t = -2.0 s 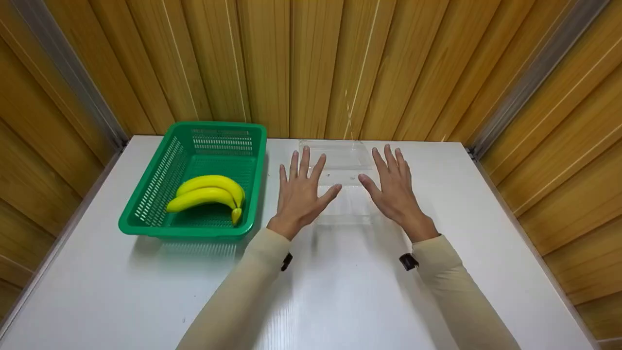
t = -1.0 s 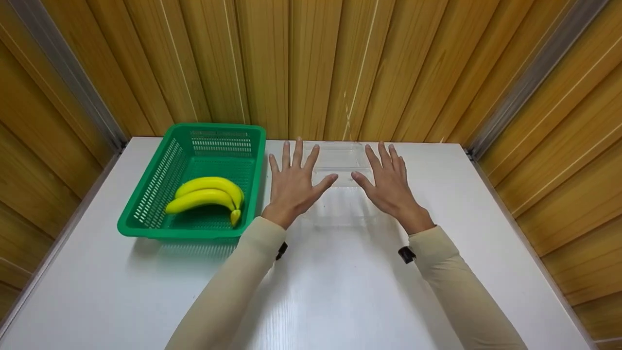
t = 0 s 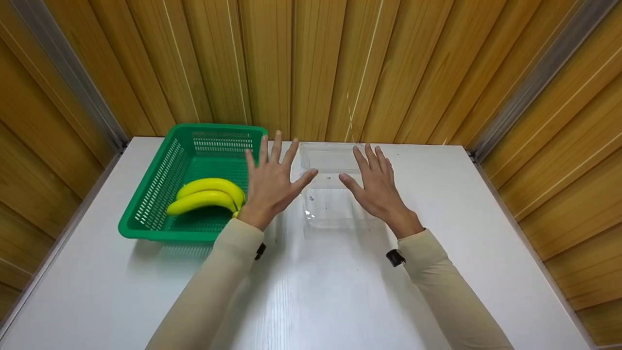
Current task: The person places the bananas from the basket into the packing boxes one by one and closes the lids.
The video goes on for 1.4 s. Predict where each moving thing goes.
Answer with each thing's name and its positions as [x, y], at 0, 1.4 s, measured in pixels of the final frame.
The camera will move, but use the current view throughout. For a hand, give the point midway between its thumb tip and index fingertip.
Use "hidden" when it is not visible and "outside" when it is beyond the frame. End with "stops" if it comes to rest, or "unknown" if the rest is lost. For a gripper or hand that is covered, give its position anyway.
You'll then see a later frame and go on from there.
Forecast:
right hand: [354, 165] [321, 165]

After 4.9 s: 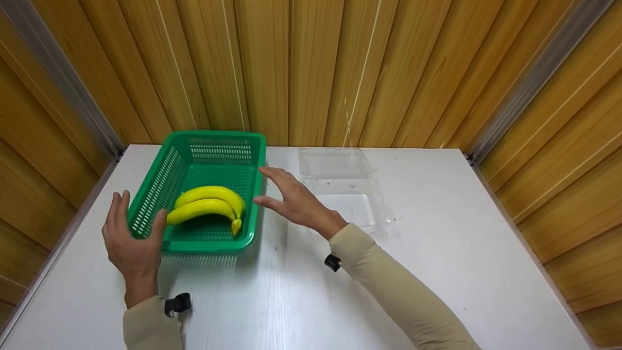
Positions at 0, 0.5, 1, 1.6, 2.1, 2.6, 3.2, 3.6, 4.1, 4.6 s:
left hand: [149, 204] [147, 215] [149, 221] stops

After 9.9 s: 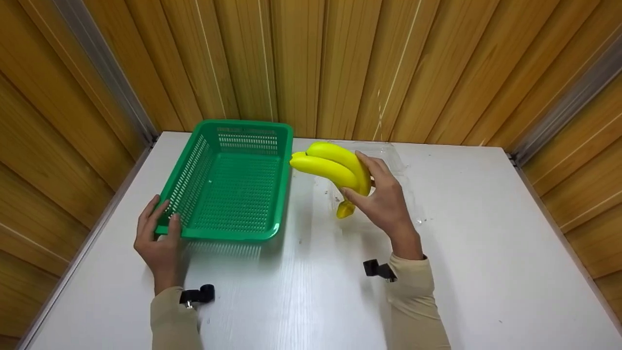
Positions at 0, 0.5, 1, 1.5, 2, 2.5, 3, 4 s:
bunch of yellow bananas: [337, 165] [355, 164] [365, 165] [370, 169] [376, 175] [383, 179] [380, 183] [373, 190]
right hand: [354, 175] [373, 173] [383, 173] [387, 176] [393, 180] [400, 183] [396, 186] [388, 191]

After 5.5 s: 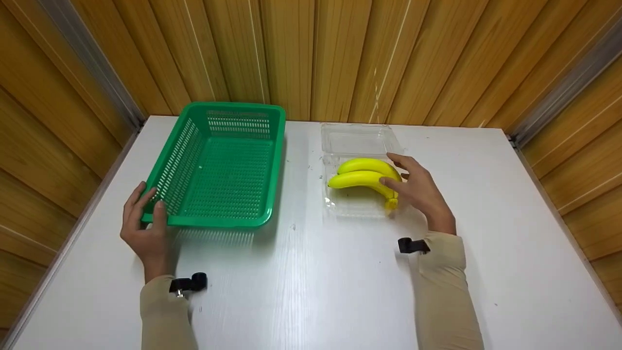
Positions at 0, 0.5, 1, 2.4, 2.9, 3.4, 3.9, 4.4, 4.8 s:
left hand: [161, 198] [161, 198] [161, 199] [160, 199] [158, 196] [149, 190] [149, 184] [171, 173] [217, 165]
right hand: [390, 170] [402, 163] [409, 164] [411, 173] stops

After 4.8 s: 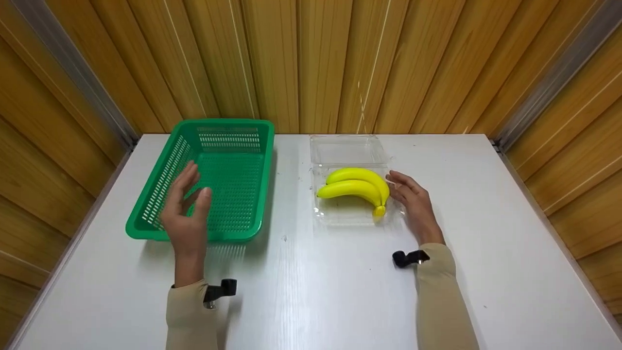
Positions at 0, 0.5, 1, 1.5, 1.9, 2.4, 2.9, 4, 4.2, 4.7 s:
left hand: [205, 179] [248, 175] [270, 170] [298, 166] [313, 165] [319, 171] [318, 178] [317, 187] stops

